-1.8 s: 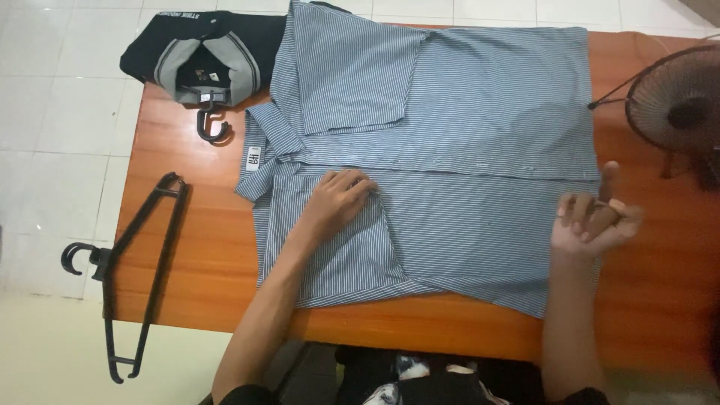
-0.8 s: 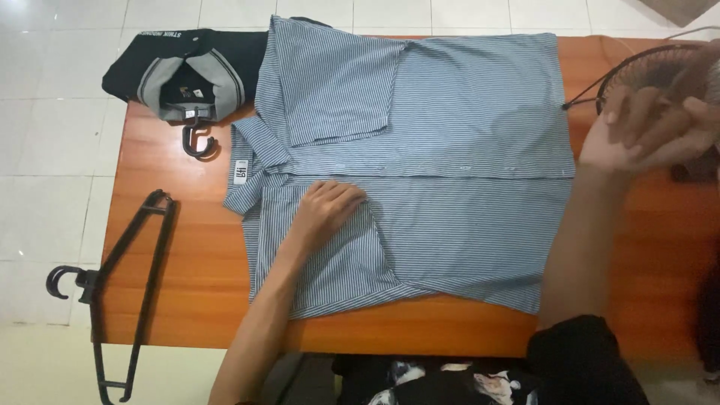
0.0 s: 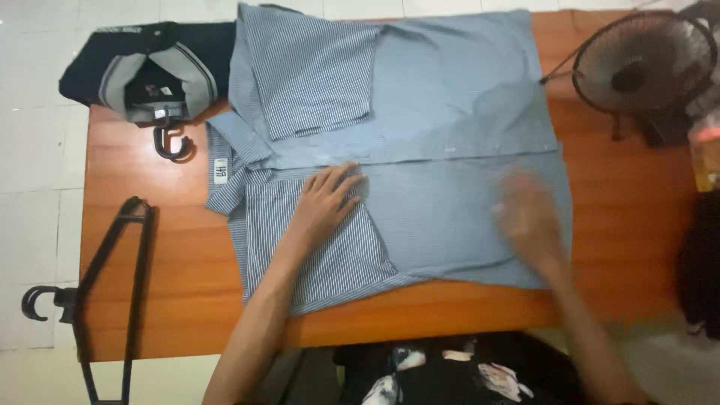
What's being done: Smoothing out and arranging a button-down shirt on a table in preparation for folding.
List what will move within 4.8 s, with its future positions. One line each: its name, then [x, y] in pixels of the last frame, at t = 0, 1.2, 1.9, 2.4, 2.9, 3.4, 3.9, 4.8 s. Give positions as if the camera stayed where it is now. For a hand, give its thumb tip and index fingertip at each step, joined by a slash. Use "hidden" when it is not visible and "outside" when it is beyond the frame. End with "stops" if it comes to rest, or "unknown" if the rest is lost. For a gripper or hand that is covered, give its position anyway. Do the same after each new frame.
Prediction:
right hand: [491, 209]/[490, 181] [592, 125]/[595, 123] [395, 261]/[383, 225] [497, 200]/[514, 166] [590, 104]/[620, 67] [554, 104]/[619, 72] [660, 63]/[641, 60] [448, 212]/[442, 181]

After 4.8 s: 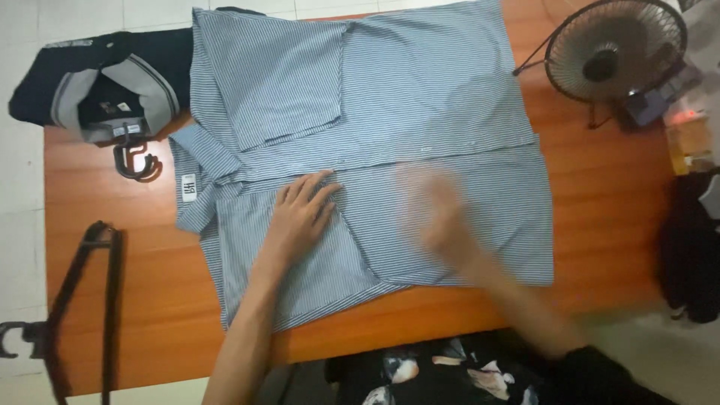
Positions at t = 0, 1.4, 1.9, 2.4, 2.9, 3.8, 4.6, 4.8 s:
left hand: [333, 205]/[340, 185] [329, 205]/[336, 188] [353, 219]/[361, 201] [355, 220]/[362, 189] [353, 219]/[364, 190] [347, 213]/[363, 191] [339, 215]/[354, 191] [394, 261]/[396, 227]
right hand: [419, 211]/[412, 181] [388, 232]/[383, 195] [419, 202]/[424, 169] [489, 197]/[499, 169] [453, 200]/[461, 164] [365, 261]/[358, 221] [484, 191]/[490, 160] [424, 232]/[426, 193]

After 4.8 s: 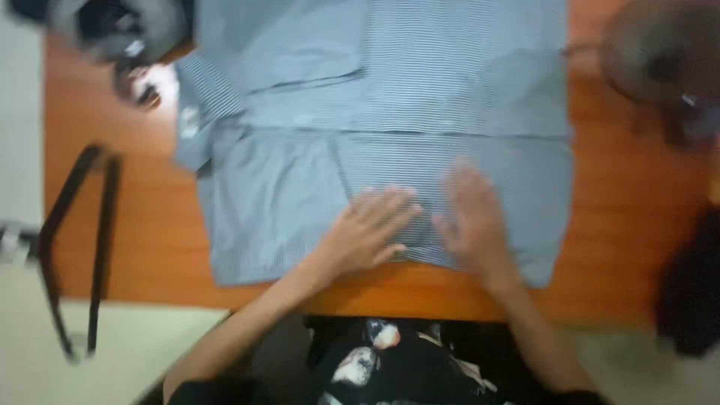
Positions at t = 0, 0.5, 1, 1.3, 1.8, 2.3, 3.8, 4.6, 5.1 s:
blue striped button-down shirt: [380, 133] [380, 133] [380, 133] [392, 131] [367, 246] [426, 138] [399, 157] [400, 161] [411, 177]
left hand: [401, 237]/[412, 203] [300, 212]/[297, 173] [264, 178]/[241, 144] [227, 232]/[212, 222] [162, 276]/[158, 255] outside [211, 301]/[208, 256] [185, 295]/[157, 295] [306, 146]/[294, 119]
right hand: [440, 214]/[452, 174] [373, 273]/[348, 249] [372, 278]/[351, 249] [479, 262]/[460, 232] [608, 223]/[573, 217] outside [412, 43]/[412, 1] [597, 261]/[601, 240] [431, 136]/[426, 100]

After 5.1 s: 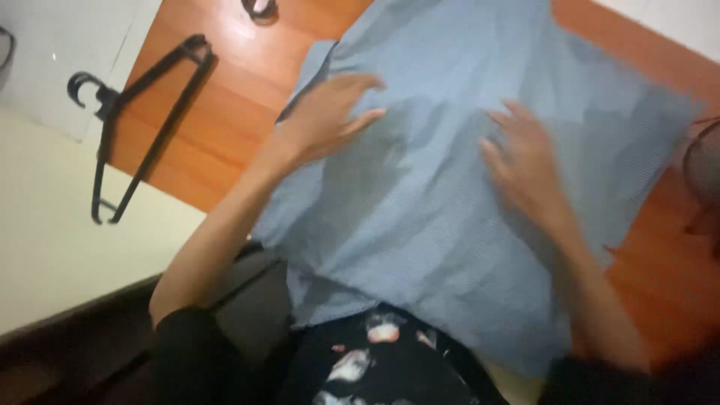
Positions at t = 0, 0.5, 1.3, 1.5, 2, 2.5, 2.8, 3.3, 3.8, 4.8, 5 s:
blue striped button-down shirt: [456, 180] [452, 162] [459, 161] stops
left hand: [374, 114]/[372, 87] [369, 63]/[371, 21] [424, 39]/outside [423, 42]/[430, 4] [413, 86]/[419, 53] [378, 127]/[376, 84] [417, 93]/[418, 53] [416, 86]/[420, 45] [415, 84]/[418, 44] [485, 113]/[499, 77] [399, 46]/[397, 7]
right hand: [488, 148]/[496, 114] [591, 128]/[626, 105] [514, 70]/[534, 42] [416, 95]/[435, 57] [495, 167]/[526, 134] [585, 261]/[624, 252] [441, 134]/[456, 96] [585, 142]/[628, 118] [605, 107]/[642, 87] [535, 105]/[553, 75] [537, 106]/[556, 76]

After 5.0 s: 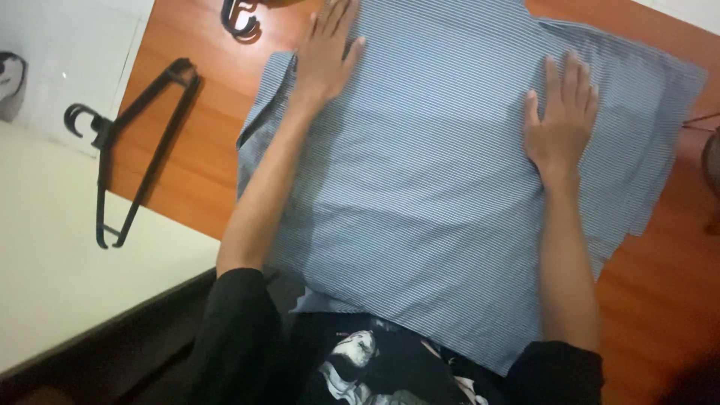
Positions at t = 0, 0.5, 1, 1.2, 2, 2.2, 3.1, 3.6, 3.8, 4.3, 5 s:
left hand: [374, 45]/[367, 4] [471, 65]/[482, 25] [479, 121]/[493, 84] [375, 47]/[373, 6] [385, 50]/[374, 5] [381, 51]/[375, 7] [391, 51]/[388, 8] [378, 52]/[371, 9] [380, 50]/[370, 6] [384, 48]/[377, 4] [393, 47]/[388, 2]
right hand: [531, 92]/[550, 57] [526, 99]/[545, 63] [525, 99]/[545, 64] [528, 97]/[547, 62] [473, 84]/[489, 43] [381, 91]/[393, 47] [609, 141]/[633, 107] [393, 97]/[399, 57] [538, 75]/[558, 37] [382, 120]/[388, 79] [531, 158]/[544, 122]

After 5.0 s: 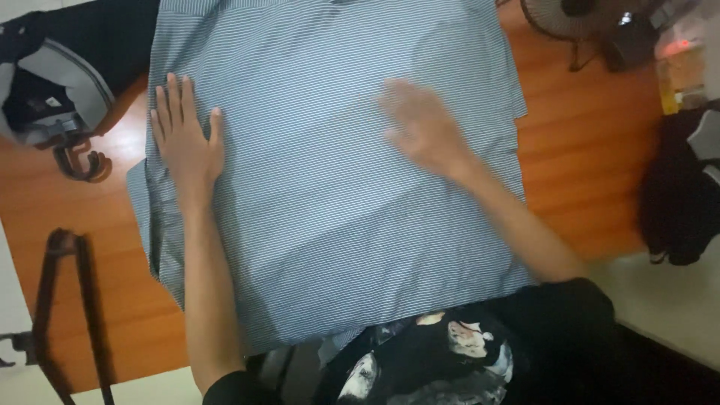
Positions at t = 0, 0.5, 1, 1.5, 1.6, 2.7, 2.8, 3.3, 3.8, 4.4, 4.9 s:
left hand: [216, 113]/[184, 80] [213, 114]/[180, 82] [215, 114]/[180, 82] [217, 108]/[184, 78] [217, 109]/[182, 77] [201, 119]/[167, 88] [200, 118]/[164, 85] [201, 113]/[166, 82] [204, 110]/[170, 80] stops
right hand: [391, 129]/[380, 95] [290, 157]/[279, 118] [403, 38]/outside [379, 57]/[374, 23] [428, 26]/outside [251, 102]/[242, 58] [311, 65]/[307, 22] [296, 160]/[273, 129] [375, 101]/[365, 64] [396, 83]/[395, 43] [448, 74]/[468, 34]

